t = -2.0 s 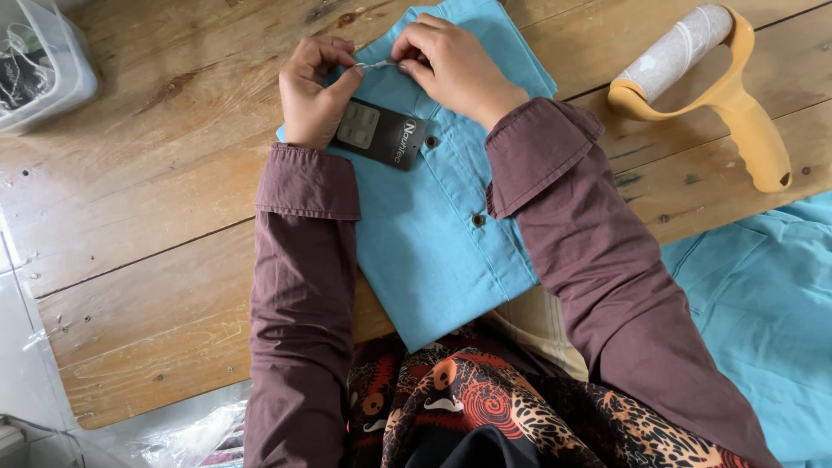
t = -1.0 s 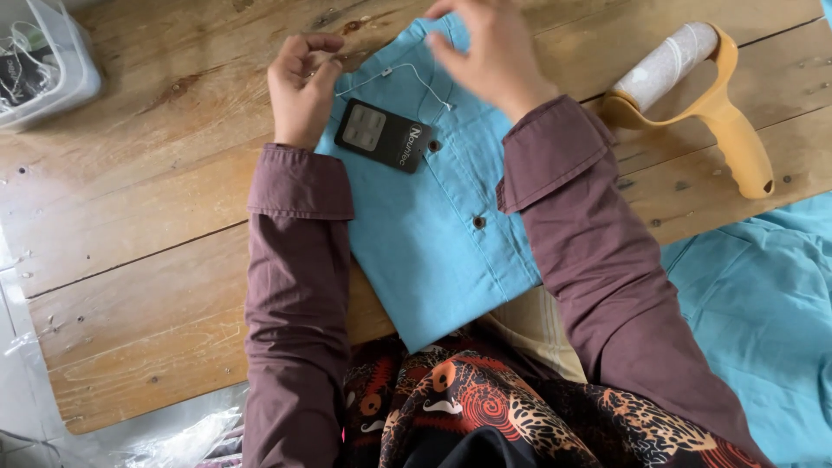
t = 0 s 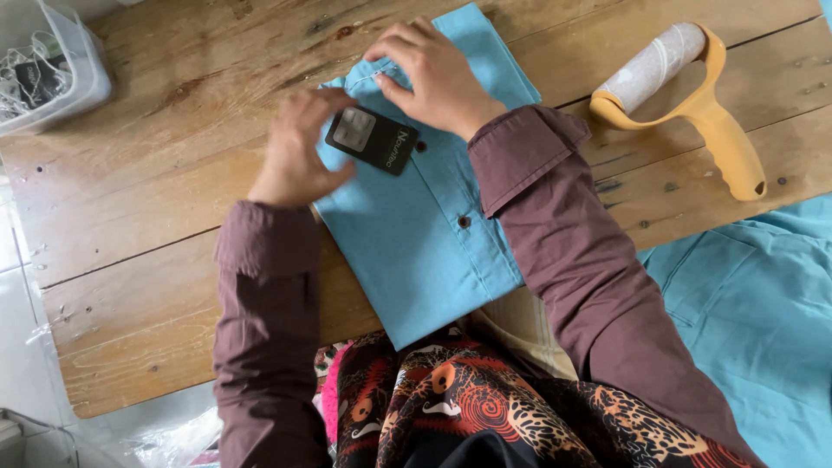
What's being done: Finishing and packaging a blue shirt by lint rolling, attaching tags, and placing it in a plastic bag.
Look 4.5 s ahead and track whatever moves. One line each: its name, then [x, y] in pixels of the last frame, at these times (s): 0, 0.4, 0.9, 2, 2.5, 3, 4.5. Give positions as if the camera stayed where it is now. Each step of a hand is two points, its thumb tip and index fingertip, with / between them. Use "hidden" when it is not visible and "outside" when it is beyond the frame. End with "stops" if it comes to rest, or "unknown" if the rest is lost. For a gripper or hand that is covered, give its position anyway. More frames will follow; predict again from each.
black and brown hang tag: [372, 139] [340, 112] [324, 104] [307, 94] [310, 93] [297, 78] [303, 71]
left hand: [344, 157]/[357, 105] [338, 120]/[336, 110] [314, 94]/[277, 54] [304, 79]/[302, 66] [313, 81]/[308, 68] [308, 85]/[299, 67] [311, 78]/[314, 63]
right hand: [383, 76]/[373, 62] [373, 87]/[364, 74] [364, 81]/[363, 74] [366, 85]/[365, 77] [363, 78]/[362, 71] [347, 75]/[356, 78] [343, 65]/[346, 61]

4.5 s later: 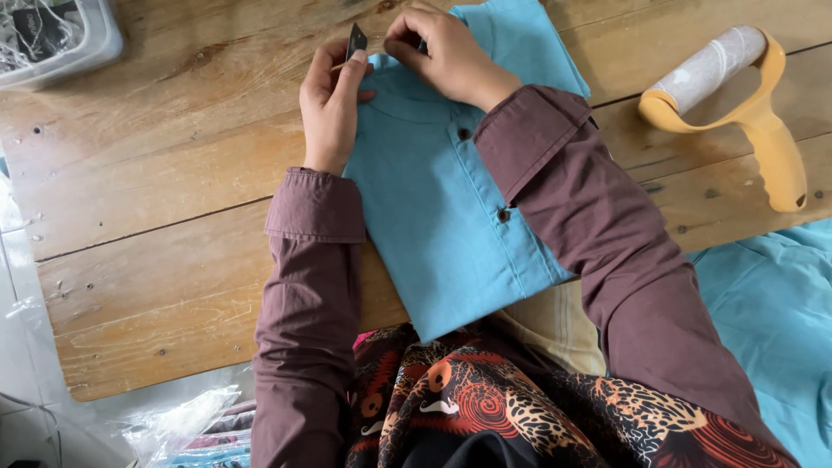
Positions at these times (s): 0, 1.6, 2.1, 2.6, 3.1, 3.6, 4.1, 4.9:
black and brown hang tag: [355, 52] [384, 88] [382, 84] [385, 92] [386, 93] [389, 93] [391, 94] [403, 93]
white tag string: hidden [461, 48] [460, 42] [460, 48] [405, 49] [406, 51] [406, 53] hidden
left hand: [358, 59]/[360, 44] [383, 46]/[383, 52] [380, 40]/[383, 43] [385, 48]/[386, 50] [387, 45]/[388, 52] [389, 48]/[390, 48] [392, 50]/[394, 52] [376, 48]/[400, 43]

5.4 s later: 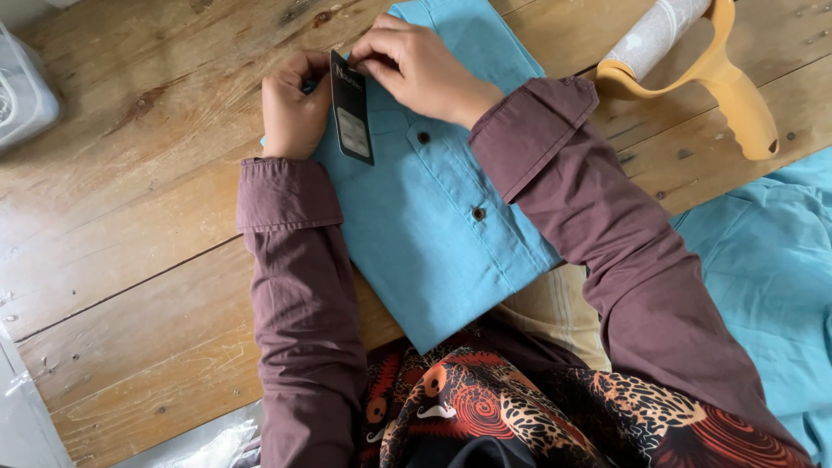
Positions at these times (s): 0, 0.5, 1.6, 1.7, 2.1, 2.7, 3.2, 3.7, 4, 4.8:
black and brown hang tag: [351, 108] [339, 100] [342, 104] [339, 95] [334, 89] [405, 87] [405, 98] [402, 101] [407, 98] [370, 102]
white tag string: hidden hidden hidden [397, 55] [395, 67] [369, 18] [364, 31] [367, 39] [375, 35] [340, 31]
left hand: [337, 74]/[340, 67] [344, 74]/[341, 61] [346, 81]/[342, 64] [348, 79]/[344, 68] [357, 77]/[338, 58] [357, 42]/[355, 32] [359, 44]/[354, 39] [211, 147]/[202, 145] [140, 172]/[138, 175] [356, 51]/[358, 41]
right hand: [368, 65]/[358, 62] [375, 60]/[369, 37] [196, 13]/[219, 26] unknown

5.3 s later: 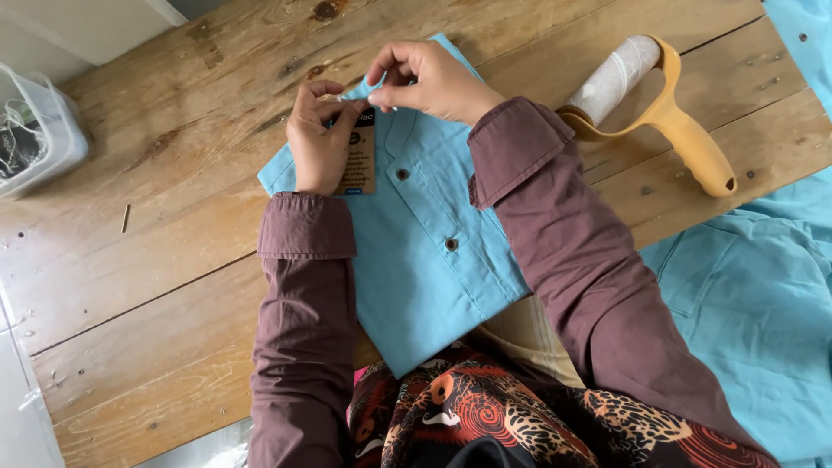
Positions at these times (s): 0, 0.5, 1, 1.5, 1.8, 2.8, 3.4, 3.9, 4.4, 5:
white tag string: [354, 96] [344, 96] [358, 90] [356, 93] [344, 77] [343, 99] [322, 98] [333, 97] [347, 100] [354, 94]
left hand: [361, 107]/[340, 89] [364, 112]/[348, 92] [362, 107]/[345, 95] [357, 104]/[350, 99] [358, 107]/[351, 103] [348, 104]/[345, 100] [337, 103]/[331, 95] [351, 117]/[334, 92] [348, 112]/[334, 94] [357, 118]/[350, 118]
right hand: [375, 102]/[373, 87] [359, 102]/[355, 97] [349, 84]/[347, 82] [348, 83]/[343, 81] [353, 77]/[346, 75] [362, 99]/[341, 86] [360, 105]/[349, 97] [364, 103]/[355, 98] [366, 99]/[361, 94] [367, 102]/[367, 101]

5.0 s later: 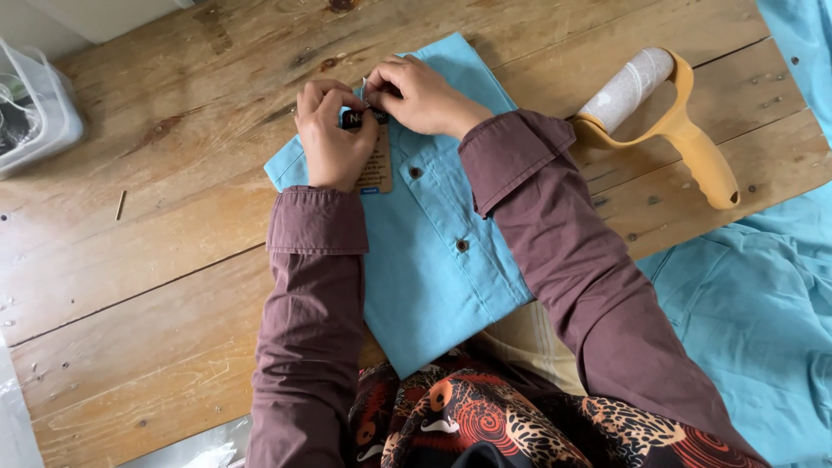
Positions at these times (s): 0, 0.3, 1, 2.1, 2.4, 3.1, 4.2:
left hand: [366, 113]/[359, 113] [369, 112]/[361, 115] [370, 107]/[364, 113] [353, 107]/[350, 103] [344, 97]/[339, 92] [345, 95]/[336, 79] [356, 97]/[355, 93]

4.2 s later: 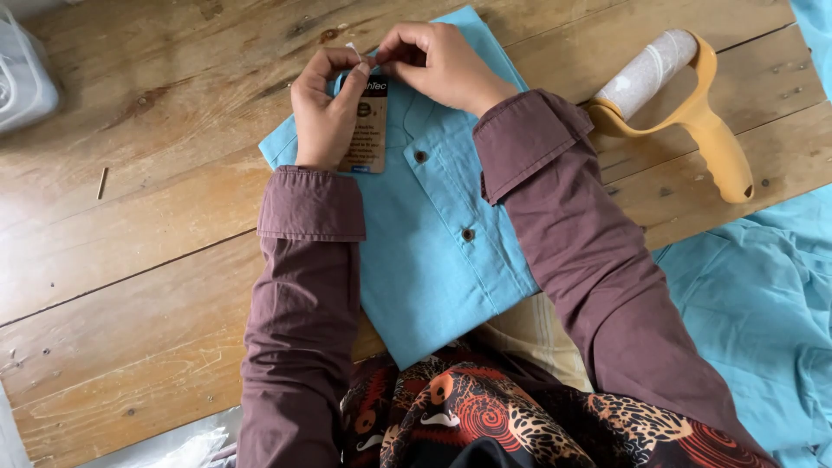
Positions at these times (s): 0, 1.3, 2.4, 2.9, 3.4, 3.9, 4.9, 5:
white tag string: [358, 55] [380, 53] [355, 46] [360, 39] [356, 46] [353, 48] [358, 56] [357, 57]
right hand: [391, 68]/[382, 62] [381, 63]/[369, 41] [389, 73]/[370, 52] [384, 70]/[373, 54] [381, 72]/[380, 66] stops

